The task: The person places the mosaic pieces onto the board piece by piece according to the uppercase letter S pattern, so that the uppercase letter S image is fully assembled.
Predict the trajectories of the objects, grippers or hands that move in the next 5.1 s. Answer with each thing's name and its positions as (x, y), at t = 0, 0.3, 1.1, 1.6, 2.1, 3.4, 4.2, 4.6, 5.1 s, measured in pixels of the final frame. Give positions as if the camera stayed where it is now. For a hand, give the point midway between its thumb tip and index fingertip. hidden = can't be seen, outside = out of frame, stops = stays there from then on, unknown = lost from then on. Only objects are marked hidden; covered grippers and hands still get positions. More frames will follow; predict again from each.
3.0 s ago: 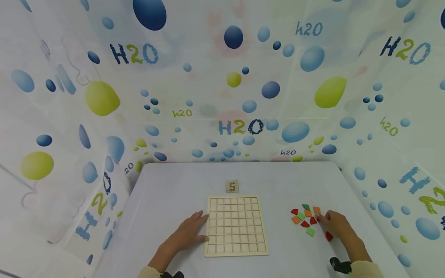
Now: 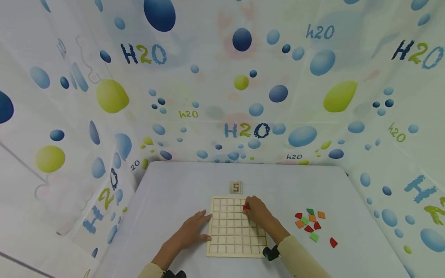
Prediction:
orange square mosaic piece: (321, 215) (321, 215) (321, 215) (321, 215) hidden (322, 216) (281, 202) (250, 202) (238, 208)
right hand: (239, 210) (237, 211) (238, 211) (266, 203) (311, 207) (317, 217) (276, 203) (245, 202) (231, 208)

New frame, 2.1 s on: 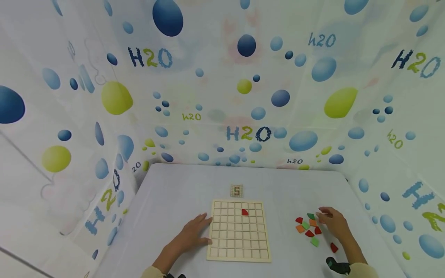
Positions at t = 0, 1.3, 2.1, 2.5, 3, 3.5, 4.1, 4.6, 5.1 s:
orange square mosaic piece: hidden (322, 220) (282, 205) (252, 205) (239, 211) stops
right hand: (312, 211) (317, 221) (277, 207) (246, 205) (232, 211) (230, 212) (231, 214) (261, 208) (303, 215)

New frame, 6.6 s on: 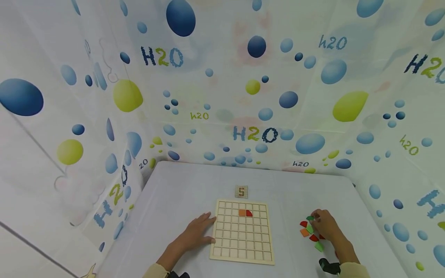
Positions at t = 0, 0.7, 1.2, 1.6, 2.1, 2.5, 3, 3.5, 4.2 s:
dark green quarter-circle mosaic piece: (310, 219) (281, 208) (242, 208) (235, 211) stops
right hand: (305, 219) (276, 209) (237, 208) (230, 212) (230, 213) (230, 214) (230, 214) (238, 213) (304, 216)

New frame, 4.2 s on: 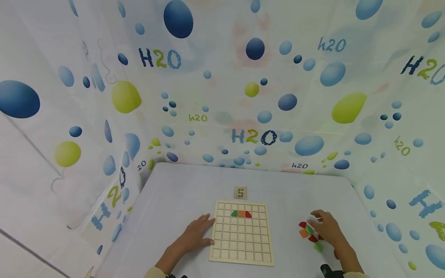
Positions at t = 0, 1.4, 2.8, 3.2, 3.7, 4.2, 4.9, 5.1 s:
orange square mosaic piece: hidden (317, 227) (235, 219) stops
right hand: (303, 218) (311, 227) (229, 219) (228, 221) (227, 221) (230, 222) (291, 221) (303, 229)

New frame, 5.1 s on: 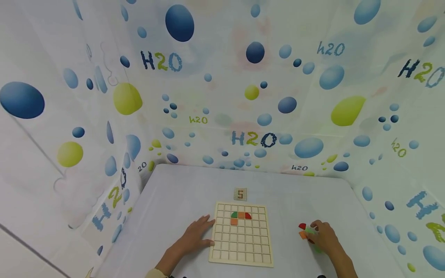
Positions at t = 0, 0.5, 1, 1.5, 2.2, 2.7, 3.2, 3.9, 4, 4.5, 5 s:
red quarter-circle mosaic piece: (302, 226) (302, 226) (302, 226) (302, 226) (302, 226) (300, 222) (298, 220) (269, 219) (260, 219) (234, 229) (234, 229)
right hand: (302, 230) (303, 234) (300, 234) (300, 232) (298, 231) (295, 223) (292, 222) (262, 220) (253, 221) (228, 232) (227, 231)

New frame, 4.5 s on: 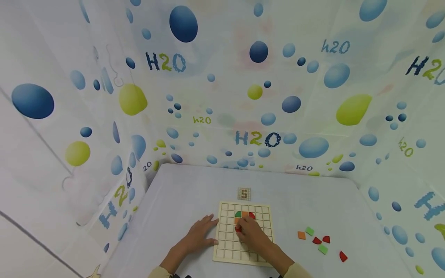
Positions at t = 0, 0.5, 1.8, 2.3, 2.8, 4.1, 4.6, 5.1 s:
orange square mosaic piece: (302, 236) (302, 236) (302, 236) (302, 236) (301, 236) (280, 226) (244, 229) (244, 229)
right hand: (232, 231) (231, 230) (232, 229) (270, 223) (293, 236) (274, 226) (238, 227) (238, 230)

